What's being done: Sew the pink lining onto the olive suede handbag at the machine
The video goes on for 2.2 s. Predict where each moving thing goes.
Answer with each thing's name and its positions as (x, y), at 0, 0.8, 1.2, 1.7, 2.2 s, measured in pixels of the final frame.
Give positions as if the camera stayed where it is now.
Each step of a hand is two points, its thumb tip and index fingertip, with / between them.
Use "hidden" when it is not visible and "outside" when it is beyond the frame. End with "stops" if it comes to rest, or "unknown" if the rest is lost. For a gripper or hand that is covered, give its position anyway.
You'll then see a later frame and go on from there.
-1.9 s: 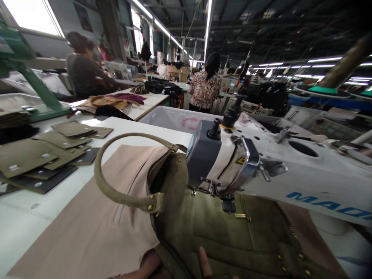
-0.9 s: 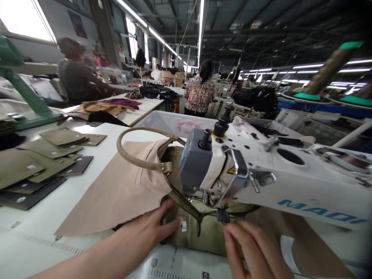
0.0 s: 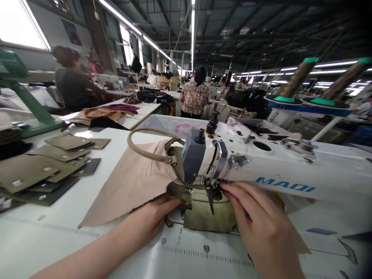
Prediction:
olive suede handbag with pink lining: (187, 194) (187, 196) (186, 196) (186, 190) (188, 186)
left hand: (161, 210)/(182, 203) (165, 225)/(184, 224) (164, 222)/(188, 222) (168, 218)/(188, 213) (175, 206)/(189, 200)
right hand: (231, 197)/(227, 189) (201, 210)/(196, 198) (201, 210)/(196, 197) (202, 203)/(196, 195) (202, 195)/(196, 195)

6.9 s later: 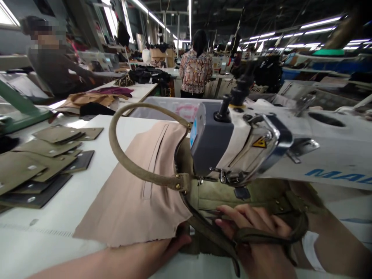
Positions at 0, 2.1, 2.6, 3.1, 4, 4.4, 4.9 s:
olive suede handbag with pink lining: (195, 198) (196, 198) (196, 196) (197, 188) (194, 197) stops
right hand: (224, 221)/(220, 209) (218, 224)/(213, 217) (216, 218)/(215, 214) (221, 207)/(217, 199) (213, 214)/(214, 215) (213, 213)/(213, 216) (211, 211)/(215, 216)

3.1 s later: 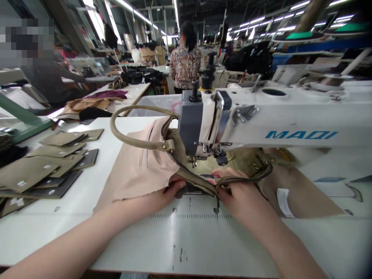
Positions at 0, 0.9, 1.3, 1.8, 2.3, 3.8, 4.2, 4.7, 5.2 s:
right hand: (214, 182)/(210, 177) (205, 187)/(207, 188) (206, 186)/(206, 189) (205, 186)/(209, 191) (207, 191)/(207, 188) (212, 197)/(208, 194) (209, 197)/(206, 194) (212, 198)/(208, 197) (209, 197)/(207, 196)

